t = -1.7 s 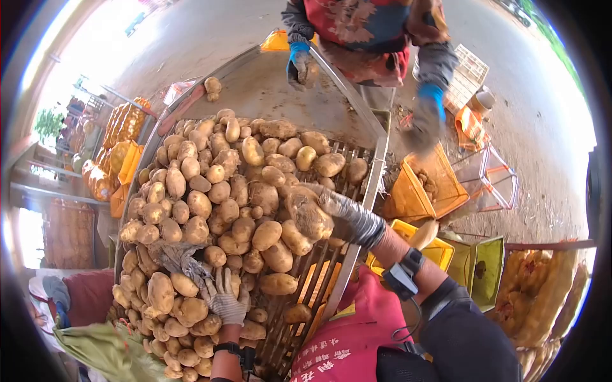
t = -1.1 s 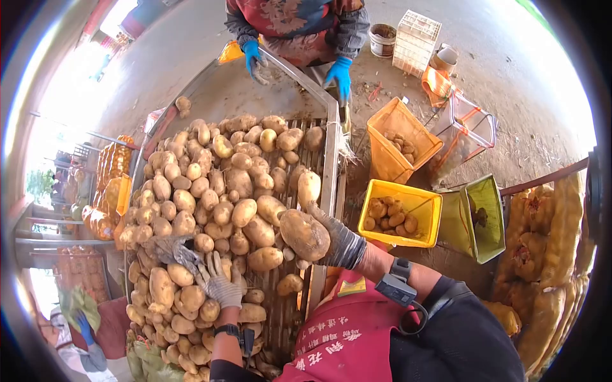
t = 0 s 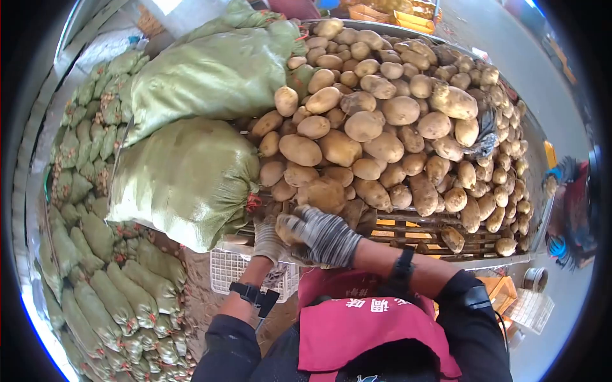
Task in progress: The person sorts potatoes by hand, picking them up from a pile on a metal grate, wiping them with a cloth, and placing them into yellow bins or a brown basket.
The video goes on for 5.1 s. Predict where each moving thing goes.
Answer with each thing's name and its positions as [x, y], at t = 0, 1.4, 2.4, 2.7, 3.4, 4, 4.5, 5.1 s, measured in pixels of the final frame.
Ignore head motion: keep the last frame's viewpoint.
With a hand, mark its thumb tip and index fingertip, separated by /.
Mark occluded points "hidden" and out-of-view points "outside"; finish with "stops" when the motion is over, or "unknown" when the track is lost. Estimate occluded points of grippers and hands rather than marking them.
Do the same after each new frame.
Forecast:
large muddy potato: [290, 229] [481, 277] hidden hidden hidden hidden hidden hidden
pale oval potato: [506, 246] [506, 246] [509, 236] [531, 240] [460, 315] hidden hidden hidden
plump tan potato: [523, 226] [523, 226] [523, 226] [523, 226] [523, 226] [523, 226] [536, 223] [480, 312]
left hand: [286, 241]/[282, 219] [294, 208]/[289, 186] [471, 189]/[480, 180] [470, 189]/[475, 177] [469, 187]/[473, 175] [474, 192]/[484, 170] stops
right hand: [294, 244]/[287, 212] [503, 276]/[483, 254] [497, 247]/[509, 233] [543, 242]/[529, 229] [474, 315]/[463, 311] [527, 232]/[535, 225] [552, 230]/[543, 213] [497, 293]/[497, 292]

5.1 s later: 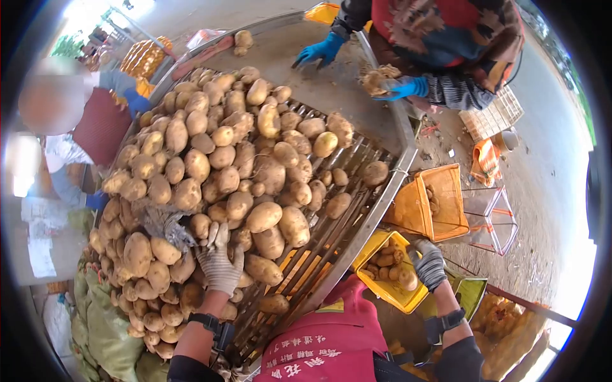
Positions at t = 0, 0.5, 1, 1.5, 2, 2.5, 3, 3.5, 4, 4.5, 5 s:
large oval potato: [294, 226] [294, 222] [344, 275] hidden hidden hidden hidden hidden hidden hidden hidden
large tan potato: [269, 241] [269, 241] [269, 241] [269, 241] [272, 239] [382, 277] hidden hidden hidden hidden hidden
oblong tan potato: [263, 270] [263, 270] [263, 270] [263, 270] [263, 270] [263, 270] [267, 254] [363, 276] hidden hidden hidden
large brown potato: [270, 176] [270, 176] [270, 176] [270, 176] [270, 176] [270, 176] [270, 176] [270, 176] [270, 176] [250, 157] [271, 165]
right hand: [403, 249]/[405, 242] [287, 239]/[287, 201] [349, 283]/[334, 255] [320, 276]/[323, 262] [269, 255]/[274, 215] [394, 277]/[372, 248] [272, 279]/[273, 248] [374, 267]/[348, 245] [422, 247]/[419, 244] [252, 172]/[248, 155] [331, 164]/[333, 140]

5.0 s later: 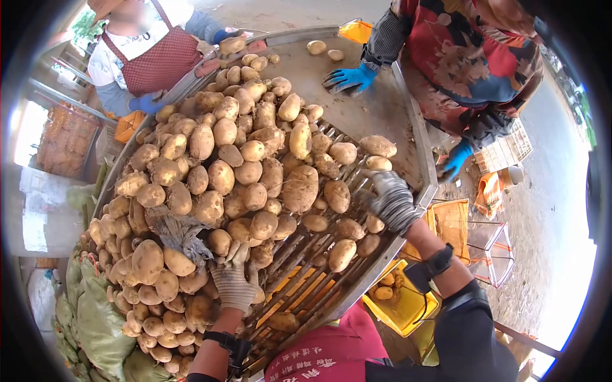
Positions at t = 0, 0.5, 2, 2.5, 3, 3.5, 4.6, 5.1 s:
large brown potato: [300, 188] [296, 196] [395, 293] hidden hidden hidden hidden hidden
long rough potato: hidden hidden hidden hidden hidden hidden [330, 184] [380, 305]
right hand: [361, 196]/[365, 172] [305, 198]/[289, 181] [409, 293]/[415, 286] [337, 276]/[329, 260] [259, 145]/[265, 130] [290, 170]/[285, 148] [336, 202]/[341, 170] [408, 292]/[377, 272]

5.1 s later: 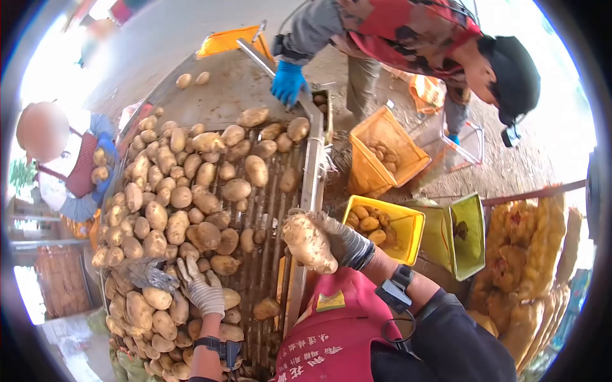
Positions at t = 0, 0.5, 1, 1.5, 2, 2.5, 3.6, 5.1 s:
long rough potato: [309, 243] [388, 231] hidden hidden hidden hidden hidden hidden
smooth pale potato: hidden hidden hidden hidden hidden hidden [248, 205] [466, 235]
crumpled grey cloth: [150, 274] [150, 274] [150, 274] [150, 274] [150, 274] [150, 274] [150, 274] [169, 259]
right hand: [322, 215]/[290, 216] [395, 219]/[397, 213] [269, 242]/[261, 227] [222, 249]/[204, 236] [190, 154]/[191, 137] [209, 189]/[212, 176] [250, 190]/[240, 190] [478, 240]/[464, 236]

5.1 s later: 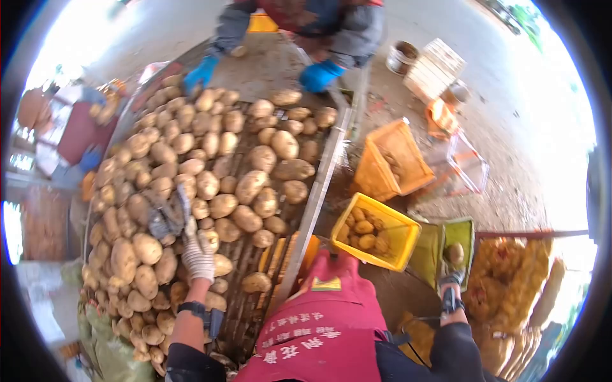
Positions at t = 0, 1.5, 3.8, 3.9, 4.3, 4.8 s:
knobbly potato with root: hidden [323, 229] [454, 247] hidden hidden hidden
left hand: [201, 231]/[191, 217] [201, 230]/[191, 217] [198, 228]/[191, 219] [201, 227]/[193, 221] [198, 237]/[183, 214] [192, 297]/[177, 275]
right hand: [466, 261]/[453, 255] [325, 218]/[305, 209] [456, 244]/[463, 236] [456, 240]/[460, 234] [343, 207]/[335, 187] [179, 224]/[153, 207]

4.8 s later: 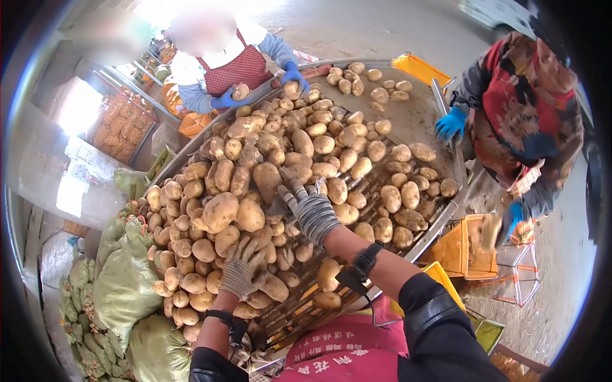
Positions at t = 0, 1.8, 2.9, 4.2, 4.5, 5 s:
long muddy potato: hidden hidden hidden [344, 229] [356, 253] [345, 264]
left hand: [264, 276]/[263, 252] [268, 269]/[265, 245] [273, 268]/[270, 247] [275, 282]/[289, 260] [275, 280]/[289, 260] [276, 276]/[289, 258]
right hand: [298, 213]/[283, 187] [393, 330]/[398, 327] [436, 304]/[445, 290] [355, 232]/[347, 203] [367, 244]/[348, 231] [366, 256]/[347, 244]

